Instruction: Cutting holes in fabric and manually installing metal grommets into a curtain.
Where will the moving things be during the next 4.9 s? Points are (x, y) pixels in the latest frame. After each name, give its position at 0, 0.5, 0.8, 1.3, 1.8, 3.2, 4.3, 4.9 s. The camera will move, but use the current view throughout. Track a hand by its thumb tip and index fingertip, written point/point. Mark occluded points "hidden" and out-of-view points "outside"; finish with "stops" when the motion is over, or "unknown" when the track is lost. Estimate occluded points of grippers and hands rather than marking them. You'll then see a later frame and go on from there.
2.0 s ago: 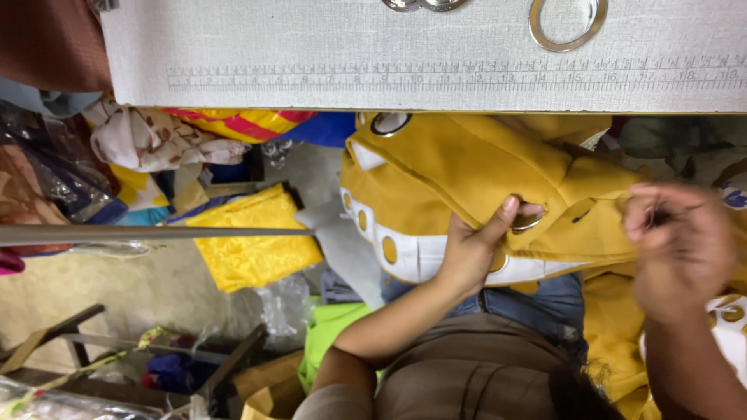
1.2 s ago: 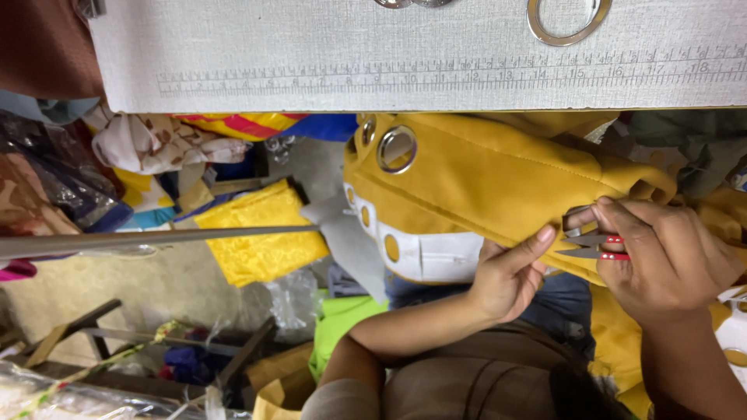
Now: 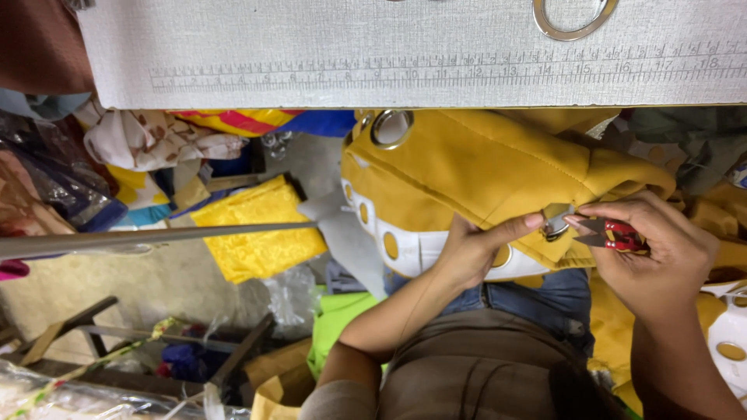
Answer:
mustard yellow curtain: (490, 187) (489, 188) (488, 189) (501, 192) (509, 195) (511, 192) (508, 189) (501, 186)
red-handled thread snips: (612, 234) (620, 227) (709, 223) (667, 245) (645, 250) (635, 259) (681, 239) (628, 234)
left hand: (539, 224)/(533, 197) (523, 231)/(527, 203) (538, 229)/(540, 202) (559, 210)/(558, 195) (565, 222)/(569, 218) (558, 224)/(565, 216) (546, 201)/(562, 190) (553, 210)/(559, 214)
right hand: (572, 213)/(584, 207) (592, 204)/(608, 204) (675, 222)/(710, 193) (628, 239)/(673, 268) (613, 236)/(649, 269) (602, 230)/(626, 270) (690, 242)/(655, 250) (621, 232)/(610, 243)

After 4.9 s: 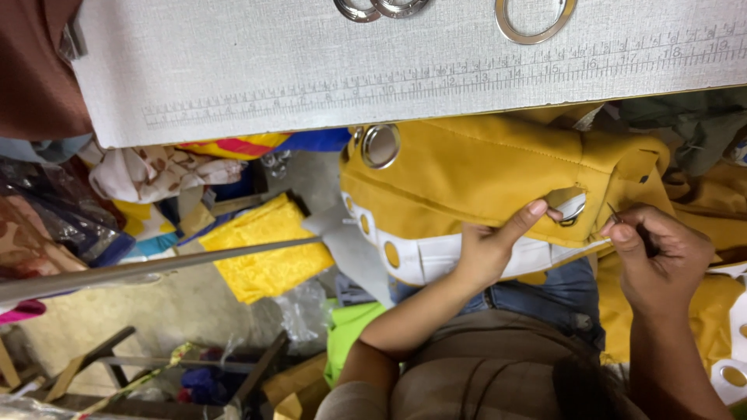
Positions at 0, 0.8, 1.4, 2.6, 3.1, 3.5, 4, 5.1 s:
mustard yellow curtain: (490, 187) (489, 187) (489, 183) (477, 197) (471, 198) (464, 199) stops
red-handled thread snips: (622, 223) (625, 230) (618, 245) (487, 300) (592, 249) (604, 235) (587, 226) (575, 226)
left hand: (543, 206)/(549, 209) (534, 210)/(540, 214) (489, 203)/(489, 204) (485, 220)/(489, 221) (473, 208)/(488, 234) (521, 220)/(486, 254) (519, 213)/(486, 250) (537, 234)/(501, 257)
right hand: (614, 221)/(606, 233) (606, 223)/(604, 232) (588, 239)/(620, 226) (473, 330)/(478, 296) (595, 247)/(590, 273) (554, 248)/(618, 266) (541, 242)/(601, 250) (534, 253)/(547, 254)

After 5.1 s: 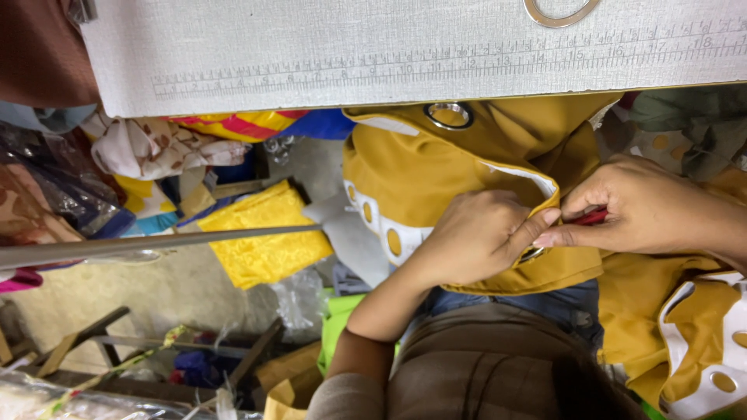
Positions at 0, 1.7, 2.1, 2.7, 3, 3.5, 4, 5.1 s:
mustard yellow curtain: (479, 177) (495, 178) (510, 180) stops
red-handled thread snips: (587, 217) hidden (704, 220) (681, 217) (674, 219) (681, 220) (670, 223) (659, 208)
left hand: (553, 220)/(512, 244) (566, 213)/(572, 184) (585, 205)/(589, 178) (575, 213)/(579, 197) (571, 208)/(573, 203) (577, 208)/(575, 194) (577, 212)/(575, 200) (569, 209)/(571, 188)
right hand: (543, 243)/(556, 245) (705, 212)/(683, 190) (640, 217)/(697, 206) (630, 214)/(676, 219) (626, 213)/(673, 228) (633, 210)/(672, 218) (621, 217)/(664, 227) (607, 210)/(638, 213)

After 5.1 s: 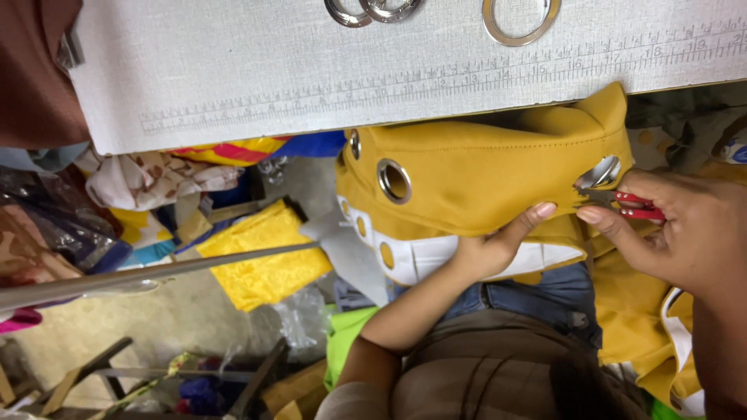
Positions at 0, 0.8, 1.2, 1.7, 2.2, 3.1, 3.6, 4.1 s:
mustard yellow curtain: (490, 187) (488, 187) (480, 193) (465, 202) (456, 203) (458, 195) (463, 196) (463, 188)
red-handled thread snips: (626, 204) (636, 214) (723, 121) outside stops
shiny metal grommet ring: (521, 10) (521, 10) (521, 10) (519, 10) (526, 220) (511, 191) (531, 217) (531, 222)
left hand: (546, 210)/(546, 190) (546, 205)/(543, 189) (512, 223)/(517, 205) (448, 251)/(447, 200) (504, 252)/(504, 214) (492, 222)/(508, 191) (497, 235)/(507, 227) (507, 216)/(504, 212)
right hand: (581, 209)/(610, 210) (591, 198)/(631, 241) (691, 117)/(711, 97) (482, 130)/(496, 53) (539, 271)/(528, 261) (512, 237)/(495, 220) (536, 221)/(560, 184) (539, 232)/(559, 227)

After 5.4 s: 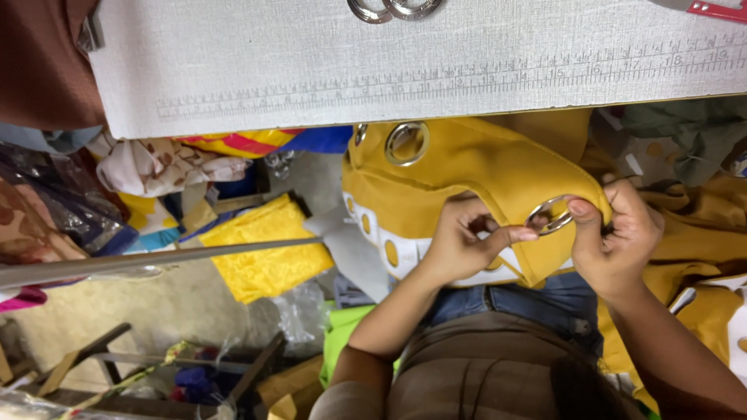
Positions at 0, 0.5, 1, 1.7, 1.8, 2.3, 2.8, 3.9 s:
mustard yellow curtain: (484, 187) (485, 184) (483, 185) (484, 191) (482, 188) (474, 187) (471, 184) (470, 180)
shiny metal grommet ring: (552, 215) (547, 208) (537, 216) (542, 219) (542, 214) (544, 185) (535, 180) (533, 139)
left hand: (535, 234)/(531, 223) (518, 199)/(526, 205) (518, 215)/(527, 211) (515, 221)/(526, 214) (524, 207)/(520, 214) (529, 198)/(524, 197) (516, 184)/(505, 185) (520, 151)/(507, 149)
right hand: (579, 195)/(594, 219) (538, 214)/(584, 211) (557, 210)/(566, 194) (553, 214)/(575, 227) (554, 200)/(576, 220) (544, 203)/(568, 189) (527, 190)/(554, 179) (525, 150)/(531, 138)

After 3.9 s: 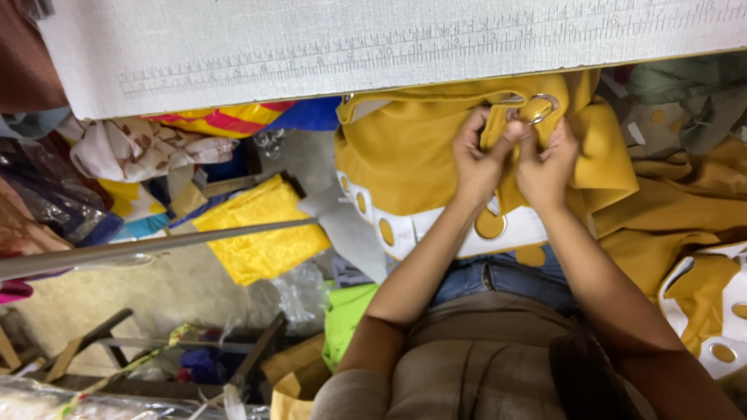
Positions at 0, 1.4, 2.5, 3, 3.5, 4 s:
mustard yellow curtain: (467, 157) (470, 156) (474, 154) (475, 156) (470, 161) (482, 160)
shiny metal grommet ring: (535, 111) (528, 128) (536, 123) (525, 124) (518, 126) (531, 127)
left hand: (521, 124)/(507, 122) (506, 153)/(505, 156) (520, 138)/(503, 135) (515, 129)/(499, 113) (496, 127)/(491, 123) (510, 134)/(503, 128)
right hand: (525, 123)/(532, 110) (517, 152)/(563, 107) (519, 134)/(528, 134) (520, 123)/(531, 129) (506, 131)/(530, 129) (517, 137)/(554, 121)

